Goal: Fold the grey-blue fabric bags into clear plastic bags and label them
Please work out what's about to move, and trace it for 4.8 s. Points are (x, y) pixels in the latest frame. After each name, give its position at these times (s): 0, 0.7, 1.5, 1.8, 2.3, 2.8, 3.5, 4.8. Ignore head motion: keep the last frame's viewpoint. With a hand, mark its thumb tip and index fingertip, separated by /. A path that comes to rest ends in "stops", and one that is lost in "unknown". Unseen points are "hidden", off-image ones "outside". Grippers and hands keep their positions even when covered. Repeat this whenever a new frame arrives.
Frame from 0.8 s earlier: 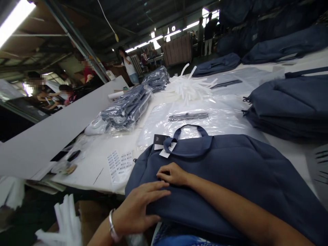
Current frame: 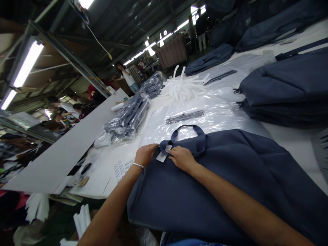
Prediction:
grey-blue fabric bag: (218, 183) (219, 183) (219, 185) (220, 191) (216, 193) (217, 191) (216, 190) (213, 192)
left hand: (155, 150)/(159, 146) (164, 162)/(169, 153) (170, 176)/(175, 174) (167, 170)/(165, 160) (167, 164)/(163, 154) (168, 164)/(166, 155) (168, 160)/(166, 153) (156, 155)/(153, 149)
right hand: (170, 158)/(168, 153) (171, 148)/(170, 147) (182, 188)/(175, 178) (181, 188)/(178, 180) (174, 172)/(171, 166) (178, 166)/(172, 156) (177, 160)/(172, 150) (178, 147)/(177, 145)

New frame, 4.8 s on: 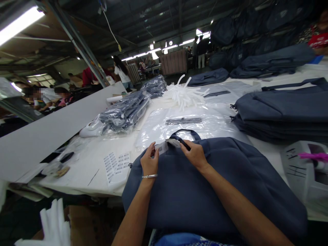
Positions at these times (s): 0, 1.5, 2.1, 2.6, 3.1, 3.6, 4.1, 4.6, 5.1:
grey-blue fabric bag: (209, 186) (201, 188) (195, 179) (228, 136) (179, 132) (199, 178) (195, 183) (194, 188) (193, 194)
left hand: (159, 149)/(156, 143) (181, 181)/(187, 173) (189, 184)/(189, 172) (187, 162)/(192, 152) (180, 144)/(191, 130) (206, 243)/outside (188, 188)/(193, 174) (187, 189)/(192, 176) (185, 175)/(190, 166)
right hand: (181, 144)/(180, 142) (235, 232)/outside (209, 212)/(200, 203) (221, 191)/(215, 170) (178, 152)/(158, 136) (181, 203)/(168, 194) (190, 146)/(187, 144) (186, 166)/(183, 157) (186, 169)/(184, 171)

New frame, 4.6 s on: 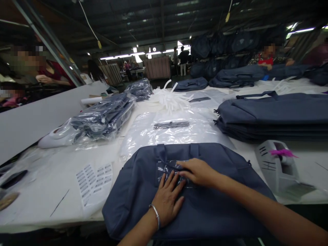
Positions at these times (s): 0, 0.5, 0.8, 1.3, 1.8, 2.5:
left hand: (181, 198)/(186, 182) (178, 182)/(183, 172) (163, 162)/(166, 160) (176, 149)/(174, 147) (174, 137)/(174, 140) (175, 135)/(175, 137)
right hand: (180, 173)/(175, 164) (181, 177)/(178, 179) (173, 170)/(168, 167) (173, 173)/(167, 167) (180, 150)/(175, 147) (183, 133)/(183, 136)

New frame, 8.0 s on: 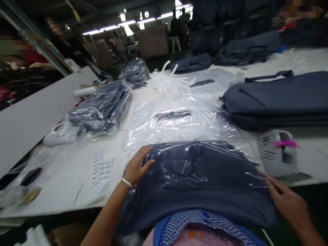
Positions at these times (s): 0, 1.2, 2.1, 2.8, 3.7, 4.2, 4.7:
grey-blue fabric bag: (197, 183) (178, 182) (179, 184) (180, 178) (155, 130) (156, 127) (162, 133)
clear plastic bag: (192, 164) (180, 164) (179, 164) (175, 161) (199, 133) (200, 131) (191, 132)
left hand: (149, 162)/(148, 149) (185, 189)/(194, 181) (185, 182)/(190, 180) (189, 201)/(192, 180) (146, 133)/(142, 126) (142, 134)/(136, 127) (148, 144)/(141, 134)
right hand: (266, 182)/(262, 176) (234, 219)/(224, 205) (217, 206)/(212, 200) (213, 192)/(206, 187) (194, 134)/(200, 129) (203, 125)/(200, 125) (219, 128)/(214, 130)

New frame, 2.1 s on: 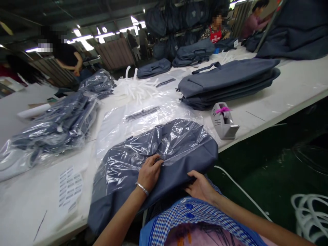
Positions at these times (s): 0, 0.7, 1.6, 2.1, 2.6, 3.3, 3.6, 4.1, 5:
grey-blue fabric bag: (154, 167) (150, 159) (117, 122) (117, 120) (125, 124) (135, 139) (132, 141) (143, 142) (147, 140)
clear plastic bag: (151, 150) (144, 146) (162, 119) (163, 117) (152, 118) (138, 130) (140, 137) (152, 138) (150, 139)
left hand: (159, 165)/(163, 161) (163, 177)/(161, 157) (104, 124)/(102, 121) (101, 127)/(96, 123) (111, 136)/(102, 129) (126, 158)/(126, 143) (129, 157)/(129, 141) (148, 158)/(148, 143) (93, 183)/(97, 173)
right hand: (186, 173)/(184, 170) (177, 159)/(173, 158) (161, 122)/(167, 118) (167, 113)/(165, 115) (174, 109)/(173, 113) (187, 120)/(185, 122) (183, 157)/(182, 162) (161, 164)/(156, 167) (133, 169)/(136, 164)

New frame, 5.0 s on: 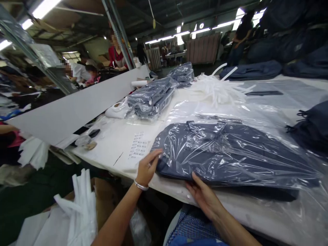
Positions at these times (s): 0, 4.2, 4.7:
grey-blue fabric bag: (225, 156) (205, 154) (214, 158)
clear plastic bag: (231, 159) (214, 176) (233, 176)
right hand: (193, 174)/(194, 169) outside outside

